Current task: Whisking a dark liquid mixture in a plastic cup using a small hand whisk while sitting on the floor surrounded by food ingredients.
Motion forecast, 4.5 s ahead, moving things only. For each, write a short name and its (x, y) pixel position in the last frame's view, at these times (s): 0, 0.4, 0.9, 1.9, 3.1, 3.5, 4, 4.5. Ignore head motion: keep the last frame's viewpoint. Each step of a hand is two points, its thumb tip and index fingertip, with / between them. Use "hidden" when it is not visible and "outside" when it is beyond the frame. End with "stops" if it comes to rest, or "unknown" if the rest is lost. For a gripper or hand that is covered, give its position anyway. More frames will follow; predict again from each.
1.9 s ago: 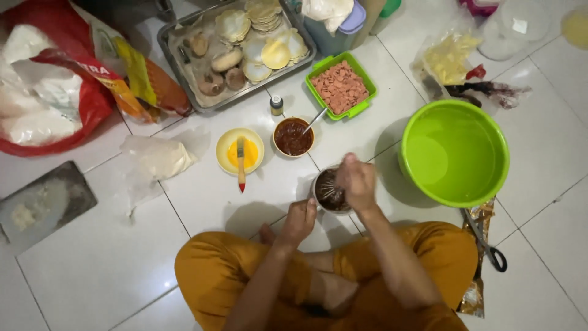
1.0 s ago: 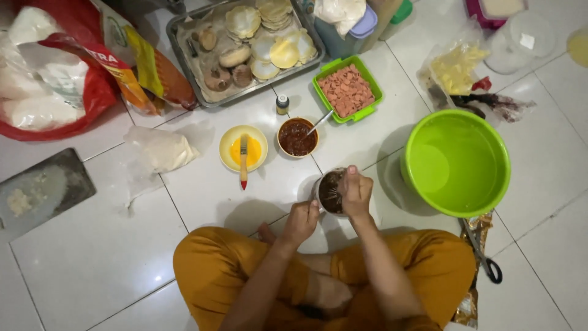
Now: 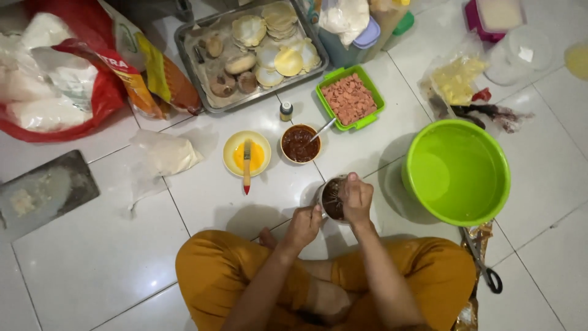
clear plastic cup with handle: (337, 199) (341, 200) (342, 200) (342, 197) (336, 196) (339, 197) (343, 213) (333, 213)
small metal hand whisk: (340, 198) (353, 197) (351, 197) (360, 194) (339, 196) (366, 206) (360, 208) (338, 217)
left hand: (317, 204)/(313, 226) (316, 203)/(314, 226) (319, 203)/(316, 225) (317, 202)/(316, 223) (315, 199)/(313, 221) (313, 200)/(309, 224) (325, 217)/(310, 235) (316, 215)/(304, 236)
right hand: (356, 174)/(348, 202) (375, 181)/(368, 204) (364, 190)/(359, 195) (412, 195)/(385, 202) (344, 171)/(346, 199) (431, 184)/(407, 211) (410, 183)/(393, 209) (350, 191)/(344, 220)

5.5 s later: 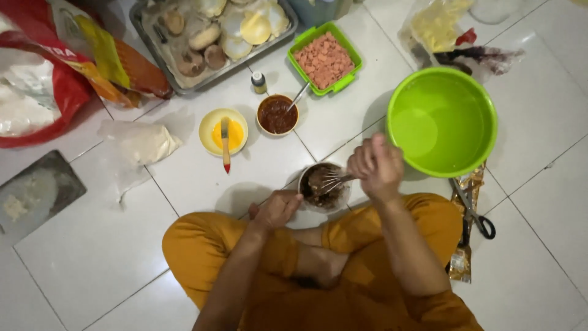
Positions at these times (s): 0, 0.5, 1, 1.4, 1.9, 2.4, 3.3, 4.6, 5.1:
clear plastic cup with handle: (322, 186) (325, 186) (316, 190) (317, 223) stops
small metal hand whisk: (343, 178) (342, 181) (318, 199) (330, 225) (327, 241) (331, 235) (318, 229) stops
left hand: (299, 192)/(288, 212) (303, 193)/(292, 213) (278, 168)/(282, 184) (296, 186)/(285, 202) (298, 188)/(291, 204) (295, 185)/(292, 199) (300, 185)/(302, 196) stops
right hand: (386, 133)/(377, 169) (376, 141)/(368, 168) (338, 185)/(331, 215) (390, 206)/(373, 242) (350, 246)/(354, 270) (363, 219)/(359, 246) (327, 219)/(333, 243) (323, 210)/(325, 232) (321, 214)/(326, 238)

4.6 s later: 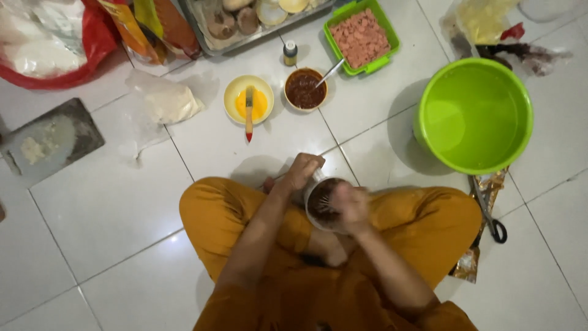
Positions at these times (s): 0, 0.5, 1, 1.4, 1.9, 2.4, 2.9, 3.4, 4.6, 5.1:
small metal hand whisk: (334, 202) (333, 202) (328, 201) (330, 197) (329, 196) (328, 195) (327, 197) (344, 202) (334, 200) (354, 192)
right hand: (342, 185)/(340, 208) (339, 190)/(340, 214) (333, 189)/(334, 216) (335, 183)/(336, 209) (343, 173)/(340, 201) (336, 175)/(335, 203) (330, 177)/(335, 205) (346, 180)/(361, 209) (339, 173)/(346, 202) (420, 173)/(399, 194)

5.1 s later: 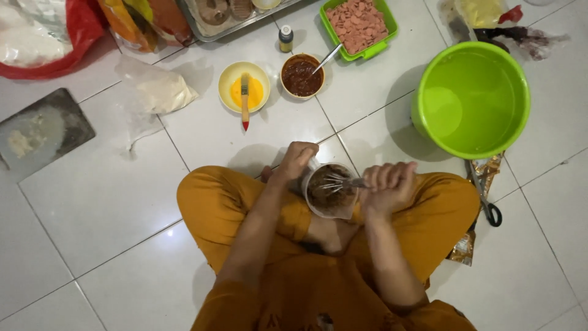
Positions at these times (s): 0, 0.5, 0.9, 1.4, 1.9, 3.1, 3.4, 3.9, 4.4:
clear plastic cup with handle: (329, 189) (342, 175) (343, 172) (348, 161) (339, 149) (344, 156) (351, 160) stops
small metal hand whisk: (351, 183) (362, 171) (349, 174) (377, 170) (354, 157) (350, 166) (371, 177) (368, 167) (368, 176)
left hand: (313, 146)/(308, 161) (323, 195)/(311, 203) (328, 190)/(318, 203) (333, 178)/(320, 193) (336, 175)/(320, 187) (339, 174)/(325, 191) (342, 180)/(322, 192) (337, 178)/(323, 189) (335, 175)/(321, 189)
right hand: (417, 163)/(396, 185) (373, 169)/(384, 169) (357, 174)/(366, 181) (390, 175)/(405, 175) (366, 171)/(370, 175) (348, 183)/(363, 189) (372, 173)/(370, 191) (378, 179)/(384, 177) (380, 178)/(385, 200)

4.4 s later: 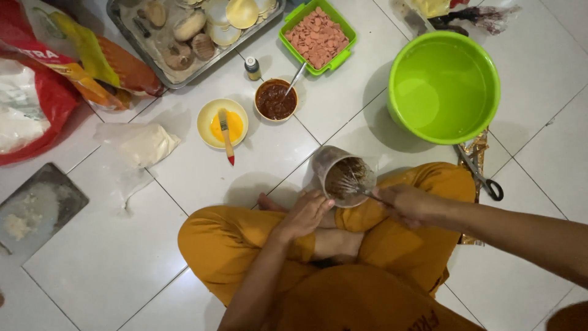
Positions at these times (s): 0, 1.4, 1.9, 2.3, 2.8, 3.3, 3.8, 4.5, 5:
clear plastic cup with handle: (344, 177) (345, 176) (350, 177) (343, 176) (345, 180) (340, 173) (336, 172) (337, 171) (335, 166)
small metal hand whisk: (365, 191) (348, 182) (372, 189) (362, 176) (359, 193) (375, 179) (345, 168) (360, 163) (346, 161)
left hand: (332, 198)/(322, 214) (324, 198)/(322, 218) (330, 190)/(325, 213) (336, 197)/(324, 212) (329, 194)/(321, 213) (324, 188)/(321, 207) (328, 190)/(322, 209) (320, 186)/(319, 210) (316, 183)/(318, 205)
right hand: (377, 191)/(388, 211) (359, 192)/(366, 198) (385, 187)/(386, 204) (377, 187)/(380, 192) (367, 188)/(366, 205) (399, 190)/(407, 205) (358, 181)/(362, 187) (375, 165)/(382, 165) (350, 157)/(370, 167)

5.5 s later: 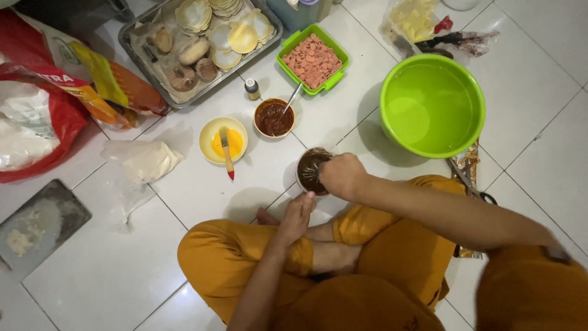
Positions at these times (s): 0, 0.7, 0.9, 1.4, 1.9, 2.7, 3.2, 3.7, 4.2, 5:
clear plastic cup with handle: (317, 171) (322, 171) (321, 170) (326, 174) stops
small metal hand whisk: (320, 170) (320, 166) (325, 165) (357, 164) (346, 167) (329, 169) (352, 172) (349, 181) (341, 178) (350, 179)
left hand: (308, 190)/(311, 211) (313, 192)/(316, 209) (315, 192)/(316, 208) (320, 193)/(322, 207) (319, 194)/(320, 209) (319, 194)/(320, 208) (320, 194)/(319, 210) (320, 194)/(320, 211) (320, 195)/(321, 211) (304, 186)/(312, 208)
right hand: (327, 177)/(335, 178) (328, 167)/(334, 173) (332, 170)/(342, 171) (372, 170)/(390, 164) (355, 169)/(369, 168) (338, 170)/(347, 175) (369, 178)/(380, 174) (364, 186)/(371, 185) (349, 192)/(360, 185) (370, 186)/(375, 177)

